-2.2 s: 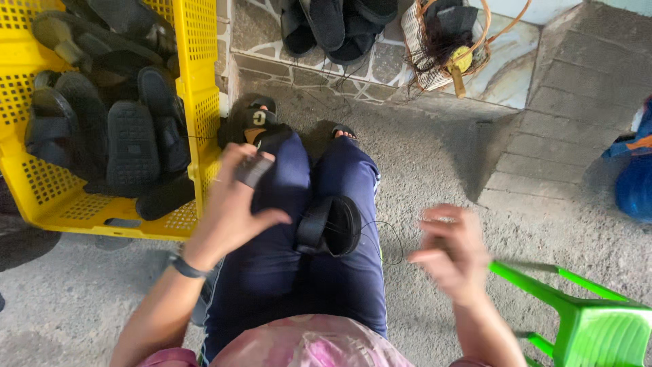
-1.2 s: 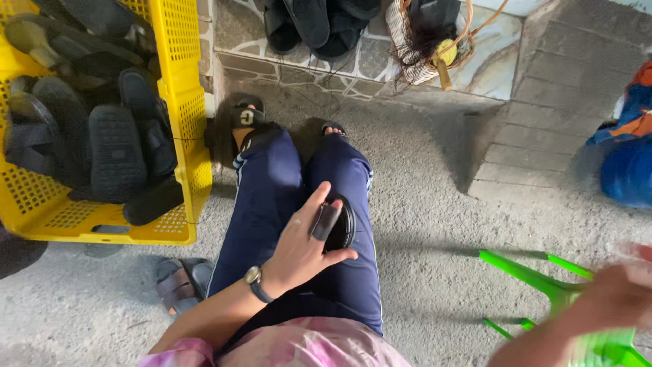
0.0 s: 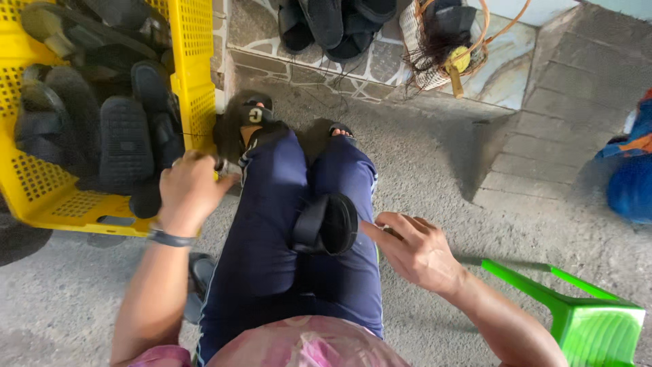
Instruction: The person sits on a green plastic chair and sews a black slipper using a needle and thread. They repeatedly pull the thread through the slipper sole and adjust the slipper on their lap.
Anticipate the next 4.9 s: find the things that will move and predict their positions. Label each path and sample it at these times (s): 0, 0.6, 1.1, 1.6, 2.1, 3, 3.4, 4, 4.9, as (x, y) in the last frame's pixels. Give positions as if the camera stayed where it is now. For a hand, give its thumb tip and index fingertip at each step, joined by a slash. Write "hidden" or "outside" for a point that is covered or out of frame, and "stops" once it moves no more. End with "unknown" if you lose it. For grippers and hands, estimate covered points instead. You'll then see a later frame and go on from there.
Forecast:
black slipper: (327, 224) (327, 224) (341, 221) (331, 213) (331, 210) (326, 214) stops
wooden-handled sewing awl: (375, 225) (372, 223) (365, 227) (360, 230) (379, 226) (355, 248) (357, 239) (361, 228) (358, 215)
black thread: (275, 196) (275, 213) (301, 224) (343, 241) (366, 227) (335, 243) (481, 230) (352, 229) hidden
left hand: (239, 173)/(225, 176) (165, 182)/(145, 177) (359, 247)/(349, 207) (339, 263)/(352, 238) (355, 244)/(358, 224) (337, 253)/(340, 222) (216, 168)/(199, 164) (331, 205)/(349, 221) (307, 211)/(301, 201)
right hand: (378, 241)/(363, 232) (386, 230)/(361, 227) (380, 232)/(354, 219) (363, 241)/(359, 225) (418, 252)/(386, 231) (346, 254)/(349, 248) (374, 250)/(376, 220) (365, 223)/(352, 218) (385, 219)/(361, 219)

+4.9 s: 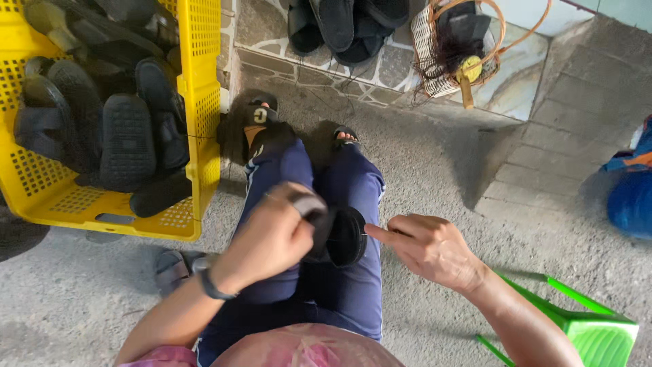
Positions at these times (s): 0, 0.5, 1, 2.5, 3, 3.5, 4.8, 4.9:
black slipper: (340, 236) (345, 238) (341, 238) (341, 238) (341, 238) (341, 238) (326, 236) (316, 229)
wooden-handled sewing awl: (367, 231) (365, 234) (364, 236) hidden (392, 243) (376, 226) hidden hidden
black thread: hidden hidden (347, 235) (368, 237) (336, 258) (321, 210) hidden hidden
left hand: (315, 225)/(309, 213) (366, 257)/(351, 231) (345, 252)/(348, 241) (326, 231)/(314, 230) (329, 240)/(316, 235) (302, 172)/(317, 193) (367, 290)/(364, 256) (357, 297)/(364, 273)
right hand: (394, 237)/(370, 236) (372, 240)/(364, 236) (373, 246)/(373, 234) (445, 238)/(449, 238) (373, 256)/(380, 222) (373, 230)/(355, 222) (383, 271)/(379, 265) (376, 291)/(377, 280)

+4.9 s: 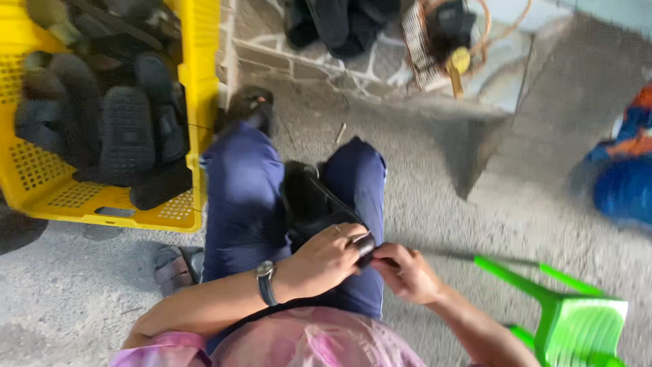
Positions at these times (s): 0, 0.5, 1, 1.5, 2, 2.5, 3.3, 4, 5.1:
black slipper: (318, 209) (329, 235) (327, 240) (324, 240) (323, 244) (323, 244) (323, 244) (327, 238) (329, 239)
wooden-handled sewing awl: hidden (353, 267) (360, 279) (367, 293) (365, 285) (364, 278) (364, 272) hidden (379, 274)
left hand: (358, 275)/(364, 251) (341, 291)/(337, 281) (341, 277)/(336, 268) (343, 282)/(334, 261) (301, 256)/(299, 251) (315, 271)/(303, 263) (284, 219)/(272, 215) (343, 278)/(337, 249) (342, 277)/(351, 260)
right hand: (376, 269)/(376, 258) (354, 277)/(352, 262) (371, 287)/(357, 272) (350, 292)/(346, 291) (442, 322)/(429, 317) (345, 284)/(352, 256) (377, 281)/(366, 266) (363, 274)/(347, 263) (399, 294)/(378, 271)

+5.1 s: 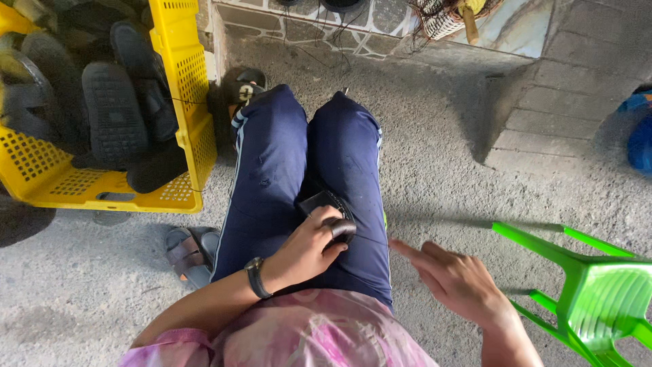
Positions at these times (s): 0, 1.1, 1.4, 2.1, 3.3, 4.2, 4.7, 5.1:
wooden-handled sewing awl: (385, 244) (370, 238) (366, 236) (352, 238) (346, 228) (341, 230) (338, 230) hidden
black thread: hidden (354, 215) (316, 237) (321, 228) hidden hidden (329, 244) hidden
left hand: (345, 249)/(353, 231) (252, 207)/(239, 168) (307, 246)/(299, 250) (301, 220)/(295, 211) (343, 250)/(328, 229) (343, 250)/(330, 227) (332, 258)/(322, 246) (342, 252)/(331, 225)
right hand: (407, 263)/(384, 240) (479, 242)/(464, 242) (354, 244)/(350, 225) (363, 251)/(351, 233) (372, 236)/(352, 232) (362, 238)/(345, 234) (356, 242)/(343, 228) (370, 245)/(350, 235)

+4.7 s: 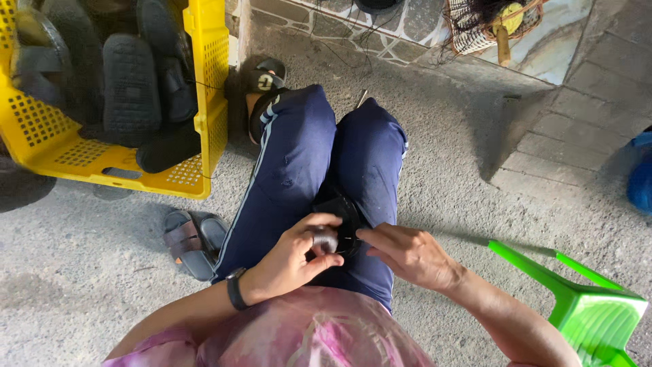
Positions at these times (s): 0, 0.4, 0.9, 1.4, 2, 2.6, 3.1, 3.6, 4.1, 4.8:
black slipper: (340, 220) (341, 221) (338, 220) (337, 220) (340, 214) (339, 204) (326, 122) (278, 127) (238, 113) (200, 118)
wooden-handled sewing awl: (354, 239) hidden hidden hidden (384, 266) (380, 259) (385, 189) (374, 186) (349, 160) (327, 159)
black thread: (343, 251) hidden hidden hidden hidden (312, 221) hidden hidden hidden hidden
left hand: (346, 266)/(336, 252) (354, 260)/(347, 231) (353, 265)/(343, 234) (350, 264)/(340, 233) (347, 287)/(351, 233) (309, 224)/(307, 191) (317, 210)/(271, 134) (289, 209)/(217, 131) (277, 203)/(165, 146) (257, 198)/(149, 146)
right hand: (371, 252)/(360, 237) (383, 256)/(363, 243) (383, 252)/(360, 247) (363, 254)/(351, 243) (378, 273)/(381, 258) (377, 268)/(378, 259) (379, 217)/(412, 186) (350, 164)/(374, 129) (315, 174)/(313, 165) (341, 159)/(344, 128)

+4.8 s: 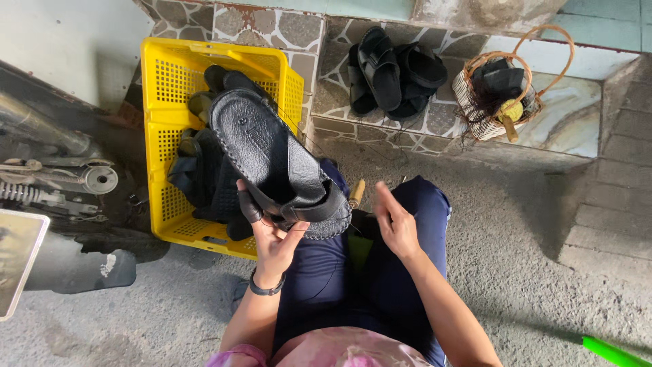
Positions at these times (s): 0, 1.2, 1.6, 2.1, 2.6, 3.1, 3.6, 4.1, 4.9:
black slipper: (280, 167) (273, 175) (371, 219) (378, 233) stops
wooden-handled sewing awl: (357, 195) (346, 158) (413, 272) (393, 281) (394, 285) (385, 277) (382, 278) (388, 279) (402, 287)
left hand: (310, 224)/(252, 184) (317, 216)/(253, 209) (365, 252)/(355, 236) (385, 305)/(366, 292) (374, 314)/(370, 309) (331, 253)/(328, 233) (374, 296)/(375, 288) (381, 301)/(378, 272) (405, 300)/(404, 277)
right hand: (379, 217)/(378, 191) (404, 224)/(421, 196) (412, 275)/(413, 269) (396, 294)/(403, 283) (392, 300)/(407, 288) (395, 292)/(394, 278) (396, 292)/(388, 278) (401, 293)/(396, 284) (432, 310)/(407, 290)

